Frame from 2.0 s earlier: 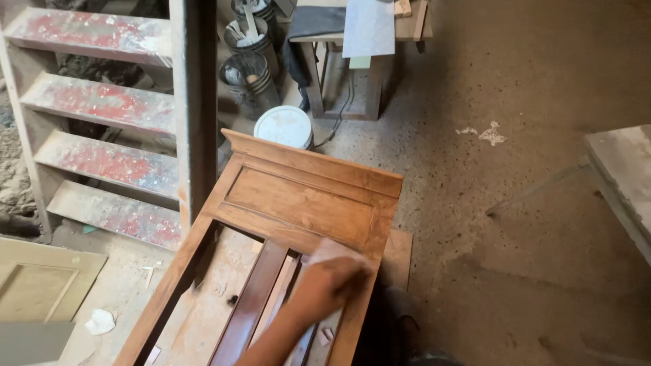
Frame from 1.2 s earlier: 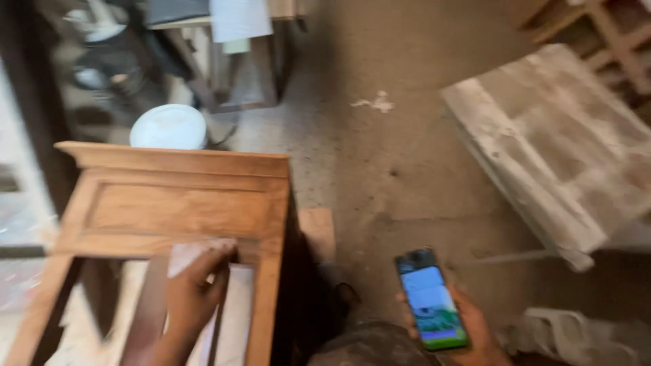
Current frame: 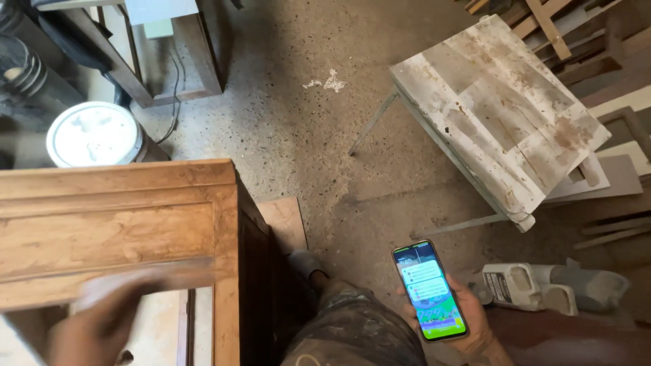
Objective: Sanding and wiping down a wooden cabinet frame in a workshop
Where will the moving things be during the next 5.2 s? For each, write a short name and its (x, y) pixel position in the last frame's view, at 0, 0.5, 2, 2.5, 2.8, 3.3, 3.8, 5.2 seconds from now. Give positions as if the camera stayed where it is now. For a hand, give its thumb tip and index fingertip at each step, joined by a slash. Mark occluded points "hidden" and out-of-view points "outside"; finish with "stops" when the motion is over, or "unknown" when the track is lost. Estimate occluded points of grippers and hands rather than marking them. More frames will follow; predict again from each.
folded pale sandpaper sheet: (115, 289) (100, 291) (149, 284) (149, 284) (148, 284) (149, 283) (152, 283) (138, 290)
smartphone: (429, 291) (434, 298) (426, 310) (428, 312) (429, 313) (428, 312) (433, 313) hidden
left hand: (138, 312)/(159, 283) (138, 287)/(145, 276) (177, 290)/(182, 274) (179, 290)/(183, 275) (176, 290)/(183, 276) (179, 293)/(186, 275) (184, 289)/(191, 274) (170, 297)/(181, 277)
right hand: (445, 275)/(406, 272) (451, 282)/(412, 279) (442, 309)/(425, 278) (444, 292)/(426, 288) (446, 290)/(424, 290) (460, 289)/(408, 296) (462, 290)/(411, 291) unknown

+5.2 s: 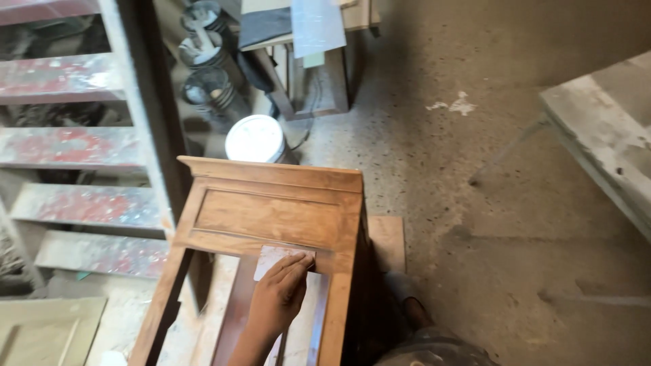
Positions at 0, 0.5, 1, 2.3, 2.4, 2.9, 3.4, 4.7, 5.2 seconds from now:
folded pale sandpaper sheet: (283, 260) (282, 263) (281, 258) (247, 253) (267, 256) (305, 258) (305, 262) (270, 254) (321, 255)
left hand: (302, 273)/(313, 260) (304, 276)/(311, 264) (301, 280)/(316, 260) (269, 279)/(288, 244) (289, 281)/(300, 250) (331, 278)/(337, 255) (322, 289)/(332, 259) (298, 274)/(303, 252) (340, 282)/(351, 263)

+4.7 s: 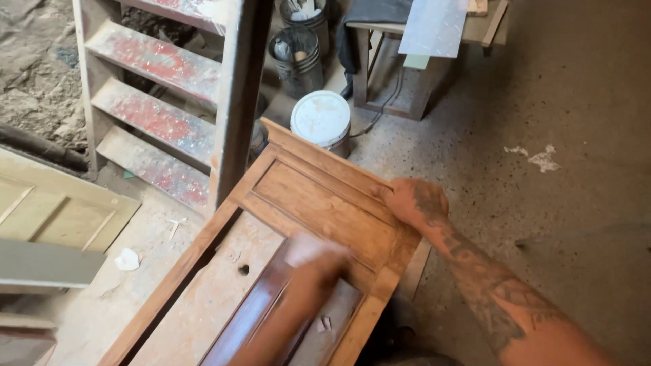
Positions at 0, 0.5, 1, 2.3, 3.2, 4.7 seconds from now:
folded pale sandpaper sheet: (315, 250) (362, 271) (305, 246) (345, 269) (323, 257) (296, 236)
left hand: (334, 281)/(348, 262) (372, 306)/(390, 292) (330, 280)/(342, 273) (357, 301)/(373, 302) (340, 289)/(356, 281) (323, 270)/(333, 259)

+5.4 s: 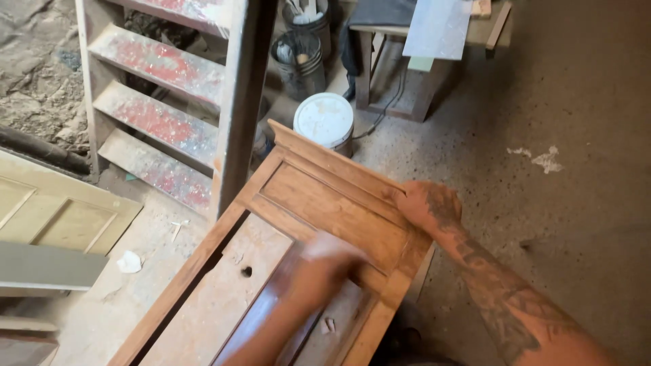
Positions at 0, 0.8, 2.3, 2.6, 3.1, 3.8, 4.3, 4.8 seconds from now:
folded pale sandpaper sheet: (331, 247) (335, 254) (358, 293) (350, 296) (351, 268) (307, 235) (315, 236) (361, 275)
left hand: (356, 278)/(370, 272) (361, 284)/(373, 261) (342, 301)/(344, 291) (253, 270)/(263, 289) (258, 269)/(270, 299) (265, 264)/(270, 291) stops
right hand: (379, 189)/(411, 208) (381, 188)/(410, 207) (394, 302)/(362, 287) (373, 343)/(349, 313) (386, 291)/(345, 274) (335, 254)/(311, 242) (348, 259)/(324, 242) (389, 300)/(361, 289)

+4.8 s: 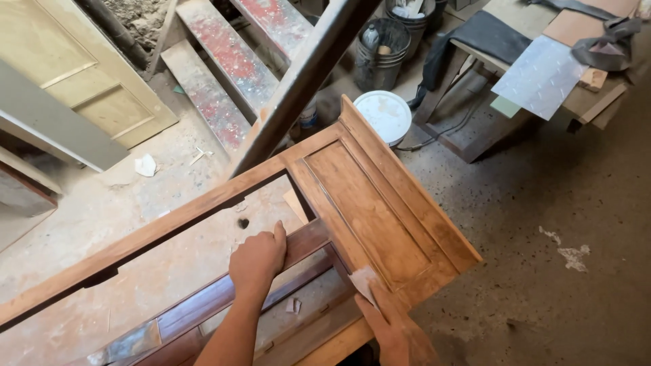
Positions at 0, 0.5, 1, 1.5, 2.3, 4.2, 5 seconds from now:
folded pale sandpaper sheet: (364, 282) (364, 269) (343, 235) (340, 225) (342, 243) hidden hidden
left hand: (275, 226)/(273, 259) (274, 231)/(273, 258) (277, 230)/(272, 257) (277, 229)/(273, 254) (272, 233)/(269, 262) (432, 325)/(428, 305) (366, 258)/(350, 289)
right hand: (381, 317)/(359, 294) (371, 296)/(363, 270) (368, 273)/(344, 242) (357, 262)/(342, 239) (355, 263)/(347, 257) unknown

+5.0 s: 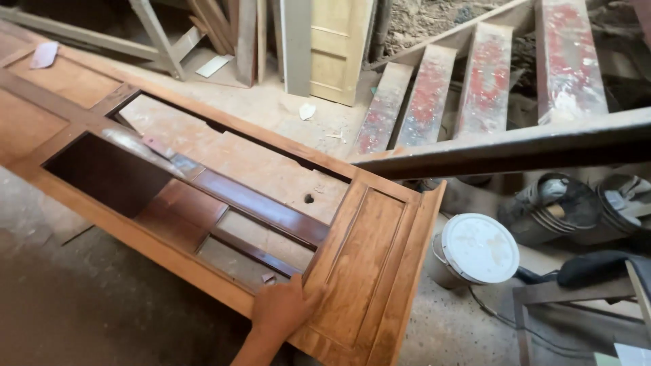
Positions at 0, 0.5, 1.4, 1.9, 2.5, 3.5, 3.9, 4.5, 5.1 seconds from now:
folded pale sandpaper sheet: hidden hidden (349, 211) (335, 238) (351, 218) (333, 257) (338, 247) (363, 184) (357, 194)
left hand: (326, 287)/(296, 292) (333, 285)/(298, 293) (334, 278)/(302, 296) (333, 277)/(302, 292) (334, 278)/(303, 293) (310, 269)/(305, 293) stops

